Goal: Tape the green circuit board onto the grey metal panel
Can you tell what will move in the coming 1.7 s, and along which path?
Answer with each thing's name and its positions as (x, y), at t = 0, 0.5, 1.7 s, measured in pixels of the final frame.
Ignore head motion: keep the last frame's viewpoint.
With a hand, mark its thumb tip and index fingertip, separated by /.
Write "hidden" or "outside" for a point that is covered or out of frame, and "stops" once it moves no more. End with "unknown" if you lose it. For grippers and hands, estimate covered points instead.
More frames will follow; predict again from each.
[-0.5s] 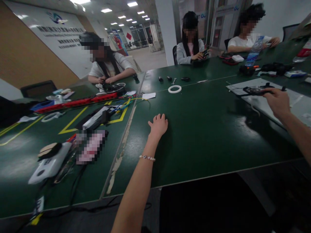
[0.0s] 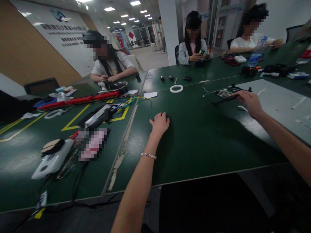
green circuit board in black frame: (228, 93) (188, 120) (189, 121)
left hand: (168, 118)/(167, 115) (178, 115)/(177, 108) (186, 127)/(183, 118)
right hand: (239, 94)/(233, 96) (198, 119)/(192, 117) (251, 112)/(251, 110)

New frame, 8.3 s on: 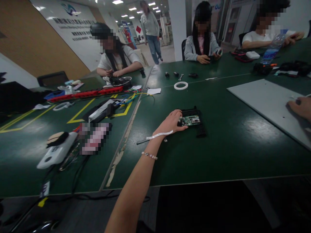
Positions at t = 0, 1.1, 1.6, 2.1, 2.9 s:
grey metal panel: (277, 107) (226, 133) (223, 135) (224, 133) (212, 122)
white tape strip: hidden (227, 98) (262, 96) (270, 104) (253, 90)
white tape strip: hidden (231, 102) (251, 98) (279, 104) (240, 99)
left hand: (187, 128)/(184, 118) (190, 130)/(190, 118) (190, 131)/(189, 120) (190, 131)/(191, 120) (188, 129)/(191, 117)
right hand: (287, 105)/(297, 105) (216, 114)/(215, 107) (249, 101)/(246, 97) (258, 110)/(258, 104) (244, 97)/(240, 96)

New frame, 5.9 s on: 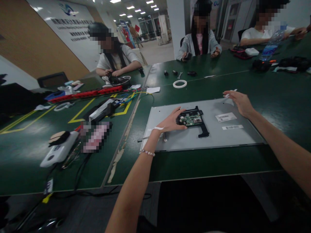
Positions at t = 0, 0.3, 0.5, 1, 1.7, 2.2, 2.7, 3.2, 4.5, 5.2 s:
white tape strip: (155, 129) (156, 129) (156, 129) (156, 129) (157, 129) (160, 130) (171, 138) (171, 137) (177, 142) (175, 140)
white tape strip: (231, 93) (232, 92) (230, 92) (225, 93) (196, 104) (195, 103) (207, 107) (210, 105) (204, 111) (200, 113)
white tape strip: (226, 98) (226, 98) (225, 97) (226, 97) (195, 112) (197, 117) (204, 121) (204, 120) (206, 125) (206, 126)
left hand: (186, 129)/(186, 110) (186, 128)/(186, 109) (186, 128)/(186, 109) (186, 128)/(186, 108) (184, 109)/(187, 106) (190, 116)/(191, 117) (198, 122)/(200, 119) (197, 121)/(197, 119) (199, 127)/(198, 128) (196, 129)/(199, 127)
right hand: (231, 93)/(225, 94) (231, 94)/(224, 94) (229, 94)/(223, 93) (228, 94)/(226, 97) (207, 118)/(204, 116) (201, 121)/(198, 117) (208, 119)/(208, 117) (210, 117)/(211, 115) (211, 124)/(209, 124) (212, 122)/(210, 122)

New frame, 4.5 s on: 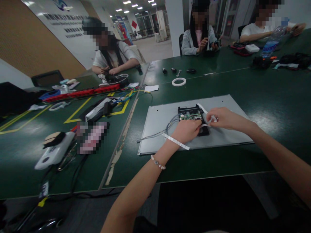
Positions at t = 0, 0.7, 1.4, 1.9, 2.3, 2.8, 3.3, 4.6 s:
white tape strip: (176, 142) (174, 140) (172, 138) (171, 128) (174, 124) stops
white tape strip: (204, 110) (200, 112) (208, 101) (200, 107) (201, 107) (202, 109) (202, 109) (205, 112)
left hand: (199, 127)/(198, 127) (196, 128)/(199, 127) (193, 121)/(195, 121) (189, 108)/(192, 104) (194, 110)/(195, 106) stops
right hand: (211, 124)/(209, 123) (212, 121)/(210, 121) (213, 111)/(210, 111) (206, 112)/(203, 113) (205, 111)/(203, 112) (206, 113)/(204, 111) (205, 114)/(203, 114) (210, 117)/(208, 118)

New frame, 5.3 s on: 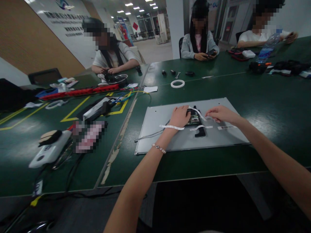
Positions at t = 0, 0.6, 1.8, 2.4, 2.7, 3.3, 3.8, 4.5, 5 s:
white tape strip: (172, 127) (171, 131) (185, 112) (163, 122) (166, 125) (165, 125) (167, 126) stops
left hand: (189, 112)/(190, 107) (188, 113)/(189, 108) (163, 131)/(167, 116) (159, 128)/(162, 118) (158, 127)/(163, 123) (159, 127)/(163, 123) (163, 125)/(164, 123) stops
right hand: (208, 115)/(205, 117) (189, 135)/(180, 133) (196, 118)/(191, 116) (172, 129)/(171, 129) (172, 131)/(171, 131) (171, 130)/(170, 131) (171, 132)/(170, 132) (165, 146)/(165, 136) (170, 152)/(167, 143)

